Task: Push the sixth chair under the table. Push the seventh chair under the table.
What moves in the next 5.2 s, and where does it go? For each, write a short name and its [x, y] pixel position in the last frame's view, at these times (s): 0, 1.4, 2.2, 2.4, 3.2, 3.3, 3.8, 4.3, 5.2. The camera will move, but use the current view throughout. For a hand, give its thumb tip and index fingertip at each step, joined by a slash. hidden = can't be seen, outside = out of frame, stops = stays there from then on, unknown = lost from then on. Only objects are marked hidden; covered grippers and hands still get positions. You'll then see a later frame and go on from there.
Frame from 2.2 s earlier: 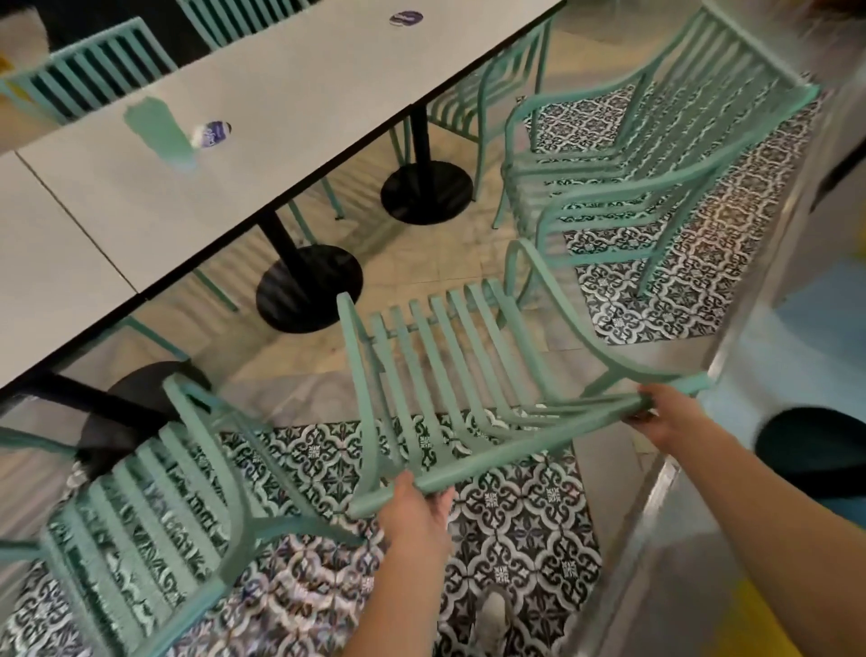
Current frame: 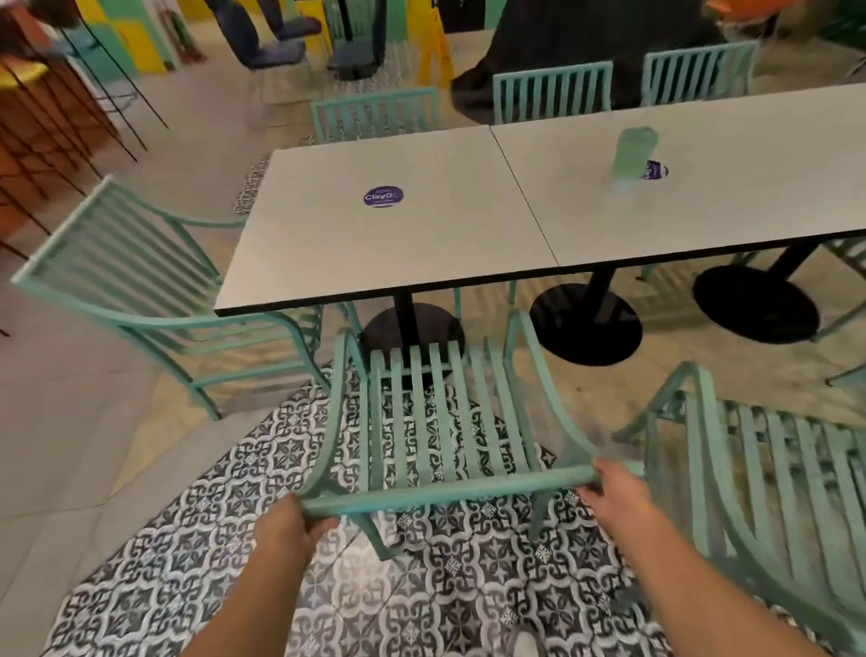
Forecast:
mint green slatted armchair: [440, 433] [449, 393] [445, 394] [460, 387] stops
mint green slatted armchair: [771, 501] [771, 501] [771, 501] [771, 501] [771, 501] [771, 501] [752, 518] [766, 515] [764, 465]
left hand: [309, 494]/[320, 497] [334, 436]/[329, 432] [326, 432]/[330, 450] [343, 402]/[319, 410] outside outside outside outside outside
right hand: [594, 454]/[611, 454] [580, 391]/[586, 398] [588, 388]/[590, 392] [618, 404]/[618, 414] outside outside outside outside outside

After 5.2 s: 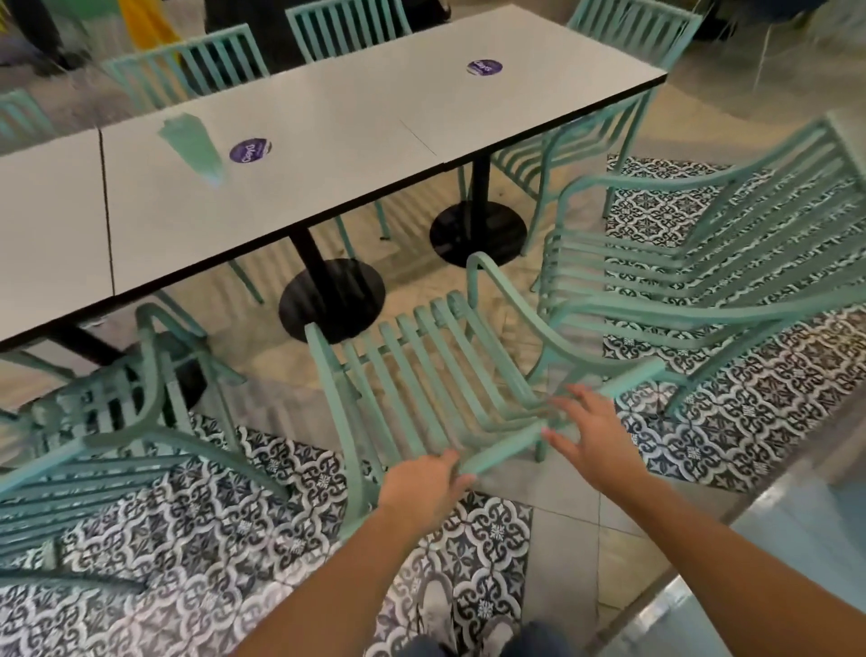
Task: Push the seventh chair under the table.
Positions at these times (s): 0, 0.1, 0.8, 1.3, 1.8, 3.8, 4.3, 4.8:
mint green slatted armchair: [447, 393] [445, 397] [446, 398] [440, 382] [409, 357] [342, 334] [338, 333] [333, 323]
left hand: [472, 466]/[454, 458] [441, 453]/[426, 449] [343, 498]/[369, 505] [344, 457]/[353, 463] [290, 406]/[296, 412] unknown
right hand: [539, 428]/[549, 396] [572, 400]/[607, 377] [627, 408]/[624, 399] [585, 349]/[579, 345] [537, 294]/[535, 301] [430, 260]/[435, 272] stops

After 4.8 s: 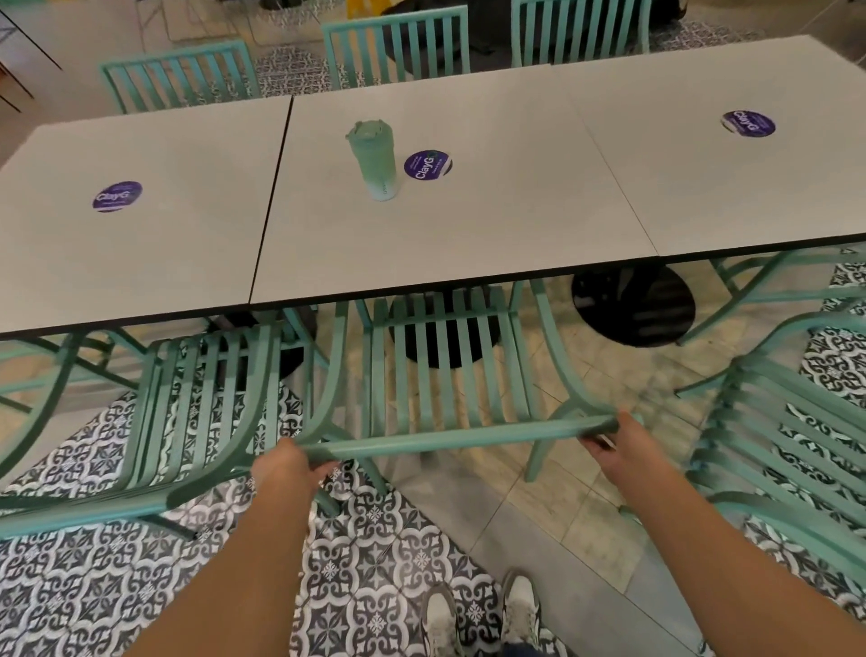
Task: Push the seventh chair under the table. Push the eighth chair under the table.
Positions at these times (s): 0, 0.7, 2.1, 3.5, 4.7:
mint green slatted armchair: [447, 382] [455, 386] [595, 397] stops
mint green slatted armchair: [792, 454] [792, 454] [792, 454] outside outside
left hand: [288, 441]/[291, 445] [304, 453]/[298, 471] outside outside outside
right hand: [611, 407]/[608, 418] [628, 411]/[621, 419] outside outside outside

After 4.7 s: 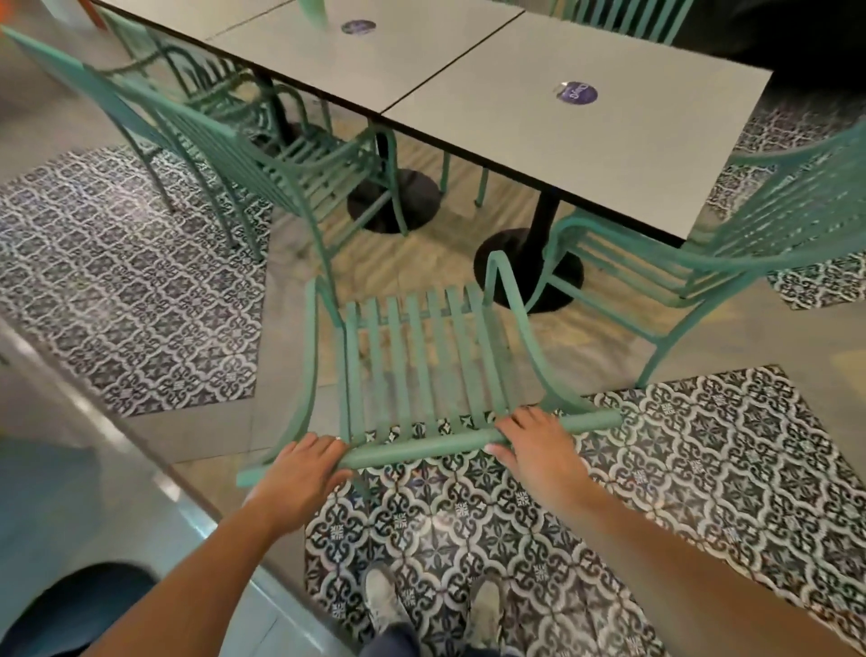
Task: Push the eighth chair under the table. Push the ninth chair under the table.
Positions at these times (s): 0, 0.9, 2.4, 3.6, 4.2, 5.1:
mint green slatted armchair: [426, 386] [382, 353] [370, 322] [377, 237] [377, 237] [562, 190]
left hand: [355, 467]/[345, 458] [259, 375]/[259, 359] [239, 298]/[250, 297] [272, 192]/[275, 208] [271, 192]/[276, 204] [317, 174]/[328, 160]
right hand: [486, 443]/[490, 422] [361, 407]/[377, 402] [440, 391]/[445, 393] [415, 270]/[419, 280] [413, 267]/[417, 275] [422, 255]/[457, 258]

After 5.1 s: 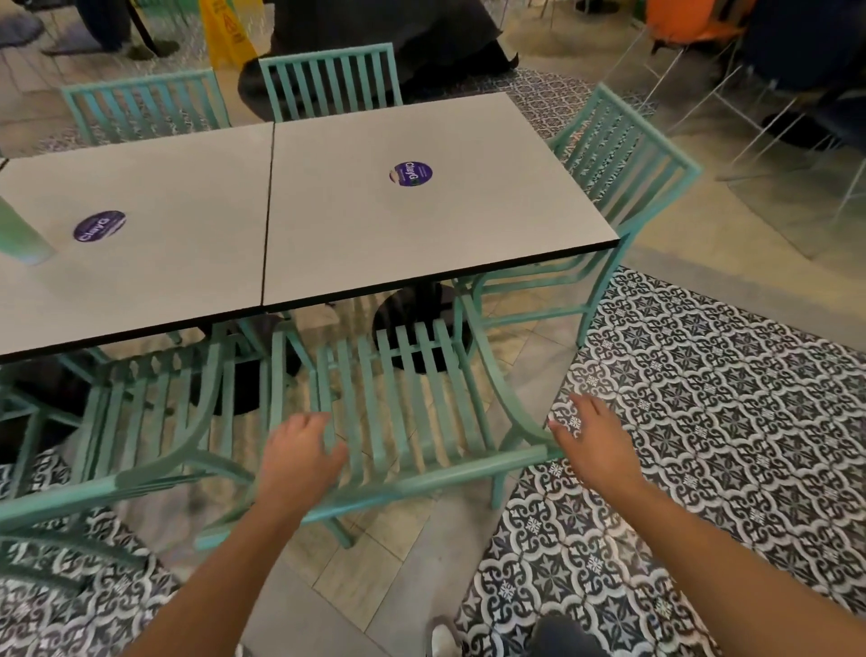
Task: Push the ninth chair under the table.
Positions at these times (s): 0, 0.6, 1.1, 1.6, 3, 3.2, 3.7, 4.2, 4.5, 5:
mint green slatted armchair: [595, 210] [595, 210] [595, 210] [595, 210] [563, 191] [567, 194] [576, 196] [601, 189] [610, 184] [612, 184]
left hand: [344, 438]/[327, 409] [661, 297]/[649, 274] [748, 167]/[726, 154] [718, 127]/[691, 123] [649, 128]/[632, 140] [661, 135]/[648, 149] [678, 142]/[674, 153] [706, 135]/[696, 148] [712, 134]/[703, 147] [715, 131]/[706, 143]
right hand: [550, 422]/[570, 394] [768, 320]/[772, 267] [802, 183]/[800, 145] [782, 118]/[770, 93] [638, 104]/[618, 107] [632, 106]/[615, 112] [634, 107]/[622, 114] [671, 90]/[648, 108] [690, 67]/[654, 106] [688, 74]/[655, 104]

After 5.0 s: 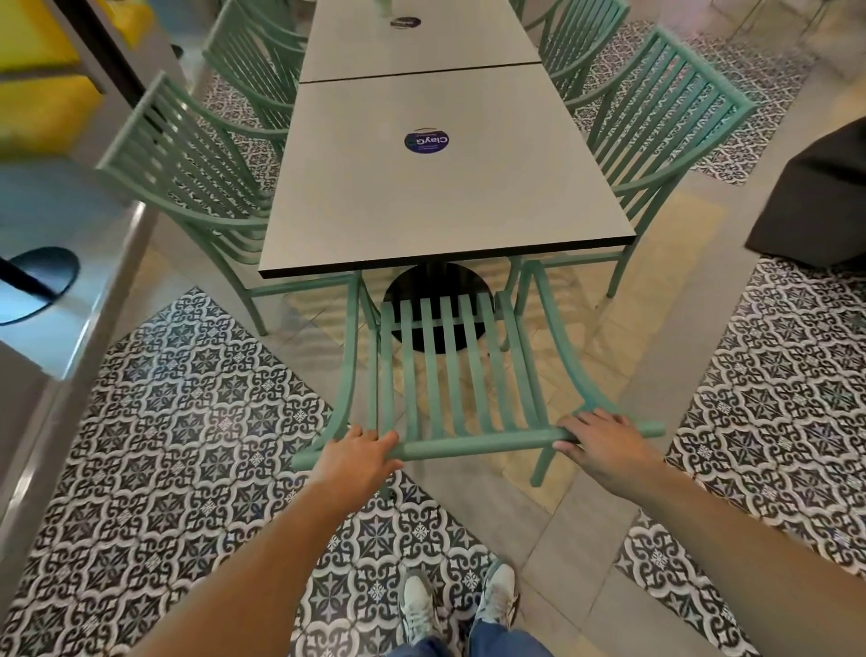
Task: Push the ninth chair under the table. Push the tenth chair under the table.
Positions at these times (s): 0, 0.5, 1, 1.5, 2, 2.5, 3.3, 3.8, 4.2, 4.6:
left hand: [402, 457]/[392, 445] [398, 462]/[387, 452] [397, 462]/[384, 453] [395, 466]/[387, 453] [395, 469]/[384, 458] [394, 469]/[386, 460] [168, 397]/[164, 391] outside outside outside
right hand: [554, 436]/[556, 427] [550, 445]/[551, 435] [547, 446]/[548, 435] [545, 449]/[551, 440] [546, 449]/[549, 439] [549, 445]/[549, 436] [281, 384]/[306, 363] [88, 276]/[127, 277] [64, 186]/[78, 201] [87, 139]/[95, 161]

